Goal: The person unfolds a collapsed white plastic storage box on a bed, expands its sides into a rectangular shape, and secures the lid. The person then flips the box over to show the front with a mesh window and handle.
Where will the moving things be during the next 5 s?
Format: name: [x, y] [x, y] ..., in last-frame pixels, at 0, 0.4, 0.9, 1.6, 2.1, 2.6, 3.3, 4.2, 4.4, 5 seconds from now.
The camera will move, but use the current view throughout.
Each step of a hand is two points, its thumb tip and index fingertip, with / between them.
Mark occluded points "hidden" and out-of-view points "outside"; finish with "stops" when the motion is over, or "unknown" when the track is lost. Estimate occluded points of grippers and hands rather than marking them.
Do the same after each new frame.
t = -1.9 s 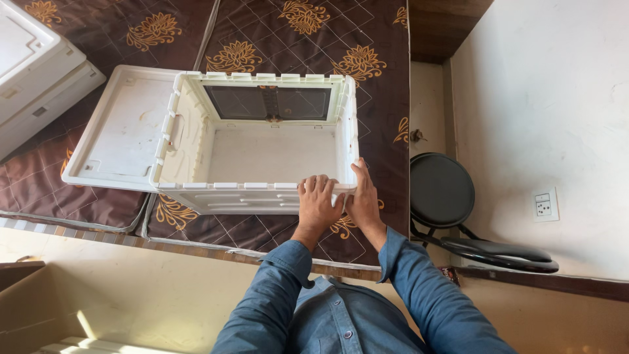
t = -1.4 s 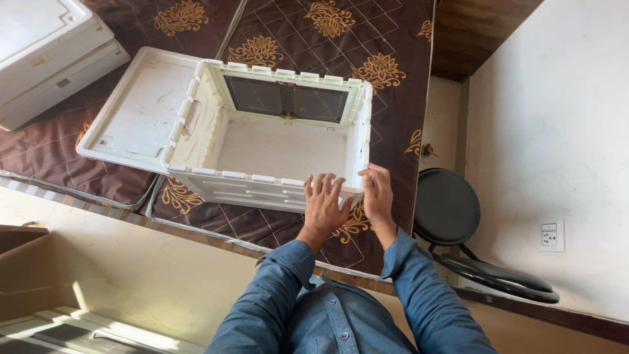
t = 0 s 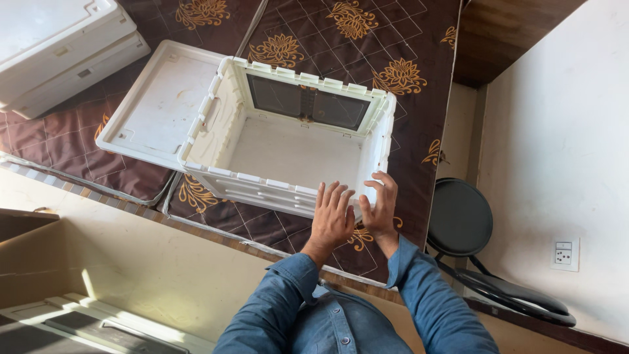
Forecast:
white plastic storage box with dark window: [289, 140] [287, 145] [285, 140] [274, 142] [273, 137] [289, 118] [313, 123] [322, 121] stops
left hand: [350, 209]/[352, 191] [360, 189]/[362, 175] [384, 194]/[374, 182] [376, 187]/[368, 179] [367, 192]/[361, 187] [325, 190]/[321, 180] [285, 184]/[276, 160] [272, 195]/[251, 176] [264, 197]/[247, 181] [182, 176]/[175, 168]
right hand: [361, 195]/[367, 183] [397, 180]/[394, 174] [390, 157]/[386, 154] [361, 98]/[364, 80] [371, 95]/[370, 92] [383, 112]/[385, 110] [384, 157]/[388, 157] [357, 186]/[370, 178] [330, 192]/[336, 187] [199, 188]/[205, 182]

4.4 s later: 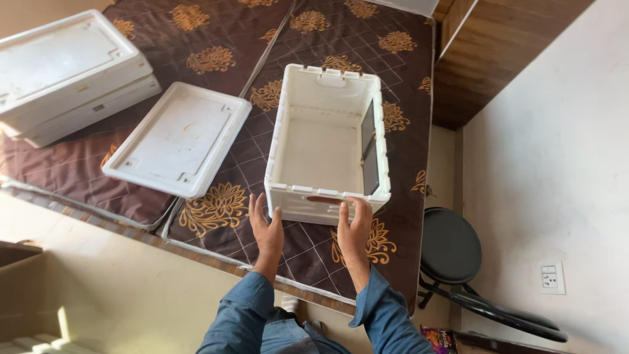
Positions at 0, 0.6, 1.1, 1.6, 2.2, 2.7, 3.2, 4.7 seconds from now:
left hand: [278, 210]/[262, 195] [197, 191]/[190, 183] [178, 197]/[174, 191] [180, 202]/[175, 198] [182, 203]/[175, 205] [187, 203]/[179, 208] [179, 195]/[190, 201] [176, 191]/[187, 194]
right hand: [343, 204]/[348, 199] [216, 200]/[222, 195] [202, 193]/[212, 194] [203, 193]/[220, 195] [208, 189]/[222, 195] [209, 196]/[224, 197] [198, 186]/[211, 186] [223, 152]/[233, 155]

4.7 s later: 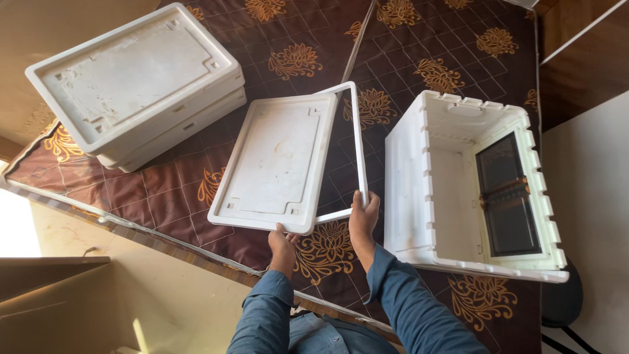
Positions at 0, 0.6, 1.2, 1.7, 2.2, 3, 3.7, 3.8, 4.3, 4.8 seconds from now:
white plastic lid: [276, 161] [275, 169] [264, 170] stops
white rectangular rim frame: [319, 157] [380, 160] [433, 145] [492, 171] [490, 184] [485, 171] [477, 177] [476, 176] stops
left hand: [277, 222]/[284, 222] [288, 239]/[297, 243] [342, 210]/[342, 212] [398, 212]/[386, 211] [419, 226]/[401, 217] [418, 211]/[402, 205] [414, 228]/[398, 217] [412, 227]/[398, 216] [413, 227]/[398, 209] [412, 229]/[398, 208]
right hand: [357, 193]/[362, 193] [391, 184]/[397, 183] [504, 208]/[493, 204] [559, 232]/[545, 230] [553, 237]/[544, 239] [539, 226]/[531, 231] [535, 235]/[527, 241] stops

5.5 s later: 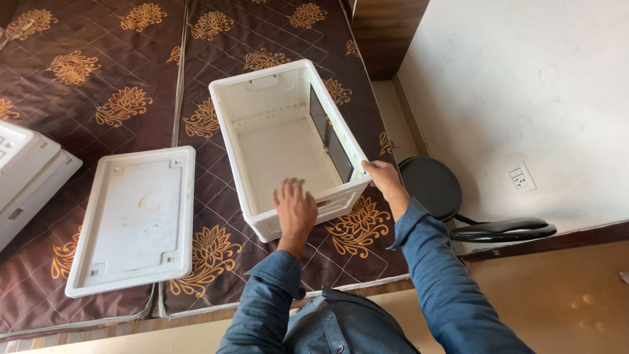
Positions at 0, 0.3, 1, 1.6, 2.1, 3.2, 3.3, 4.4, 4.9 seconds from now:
left hand: [308, 193]/[302, 179] [348, 200]/[338, 181] [346, 190]/[338, 177] [345, 197]/[345, 180] [345, 192]/[342, 181] [342, 192]/[339, 183] [342, 192]/[339, 185] [349, 192]/[344, 183] [348, 193]/[344, 185]

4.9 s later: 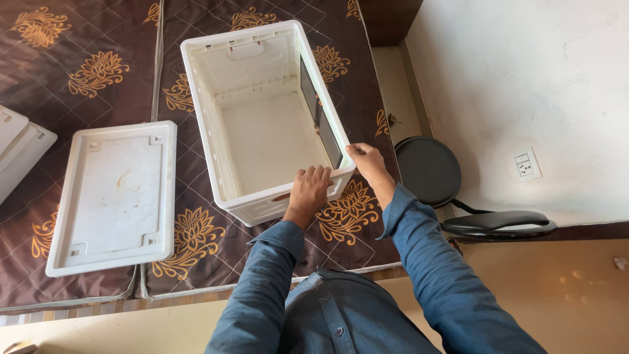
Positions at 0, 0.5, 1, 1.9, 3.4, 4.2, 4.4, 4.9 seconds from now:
white rectangular rim frame: [266, 112] [267, 114] [267, 112] [262, 116] [276, 126] [280, 125] [279, 123] [275, 119]
left hand: [331, 182]/[327, 173] [332, 186]/[329, 173] [288, 186]/[285, 179] [220, 168]/[203, 161] [223, 139]/[200, 121] [222, 113]/[195, 93] [221, 104]/[192, 86] [214, 93]/[192, 74]
right hand: [347, 148]/[349, 150] [348, 149]/[350, 150] [349, 150]/[350, 141] [252, 175]/[253, 161] [203, 108]/[215, 116] [199, 84]/[206, 91] [198, 81]/[205, 87] [201, 76]/[210, 52]

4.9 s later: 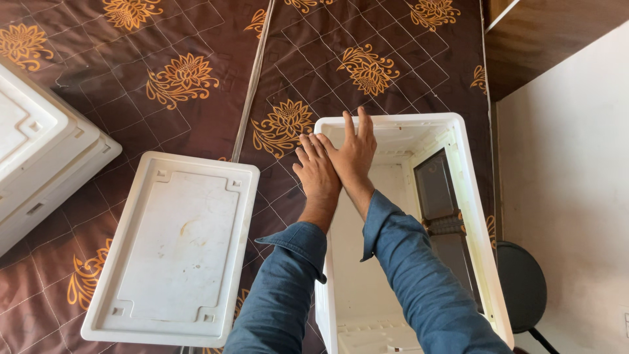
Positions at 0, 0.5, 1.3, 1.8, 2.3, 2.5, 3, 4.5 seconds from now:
white rectangular rim frame: [409, 232] [409, 235] [391, 234] [392, 230] [386, 224] [387, 222] [382, 222] [381, 221]
left hand: [330, 161]/[312, 134] [335, 163]/[334, 121] [376, 158]/[383, 113] [382, 167]/[383, 113] [405, 139]/[404, 116] [411, 129]/[411, 112] [431, 133]/[430, 118] [425, 129]/[424, 121]
right hand: [323, 140]/[346, 116] [368, 151]/[364, 117] [386, 140]/[392, 111] [440, 135]/[452, 106] [443, 120]/[446, 130] [449, 118]/[449, 127] [444, 131]/[449, 123] [439, 136]/[451, 139]

